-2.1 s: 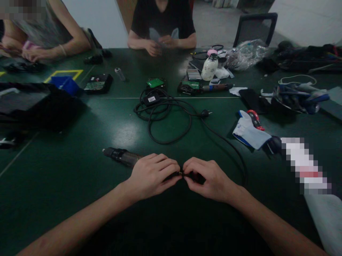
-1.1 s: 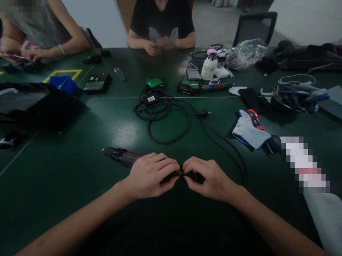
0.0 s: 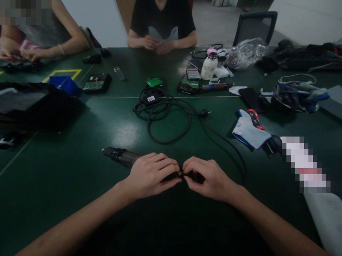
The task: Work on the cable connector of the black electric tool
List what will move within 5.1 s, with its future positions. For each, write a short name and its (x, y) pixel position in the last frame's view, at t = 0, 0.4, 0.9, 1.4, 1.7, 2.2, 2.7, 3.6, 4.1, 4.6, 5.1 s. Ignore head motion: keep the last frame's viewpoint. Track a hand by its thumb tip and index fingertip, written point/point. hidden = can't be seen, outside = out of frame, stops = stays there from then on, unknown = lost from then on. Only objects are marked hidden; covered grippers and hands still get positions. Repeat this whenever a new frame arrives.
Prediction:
left hand: (179, 179)/(178, 170) (175, 177)/(180, 171) (175, 178)/(181, 170) (175, 177)/(180, 170) (177, 177)/(178, 169) (176, 177)/(180, 169) (177, 178)/(180, 169) (178, 178)/(178, 170) (178, 179)/(182, 167) (178, 177)/(187, 168) (179, 179)/(187, 168)

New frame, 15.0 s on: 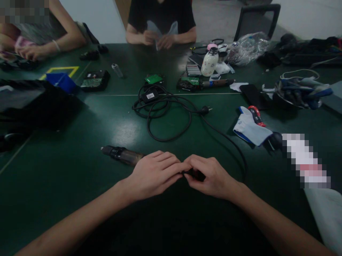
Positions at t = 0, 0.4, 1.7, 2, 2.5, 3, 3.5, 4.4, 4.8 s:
left hand: (180, 175)/(188, 165) (173, 183)/(185, 179) unknown

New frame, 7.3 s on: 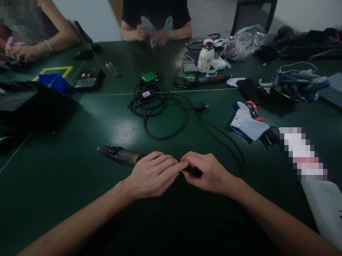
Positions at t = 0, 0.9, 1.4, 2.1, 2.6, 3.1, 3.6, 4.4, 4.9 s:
left hand: (175, 175)/(186, 163) (175, 174)/(187, 161) (175, 173)/(187, 160) stops

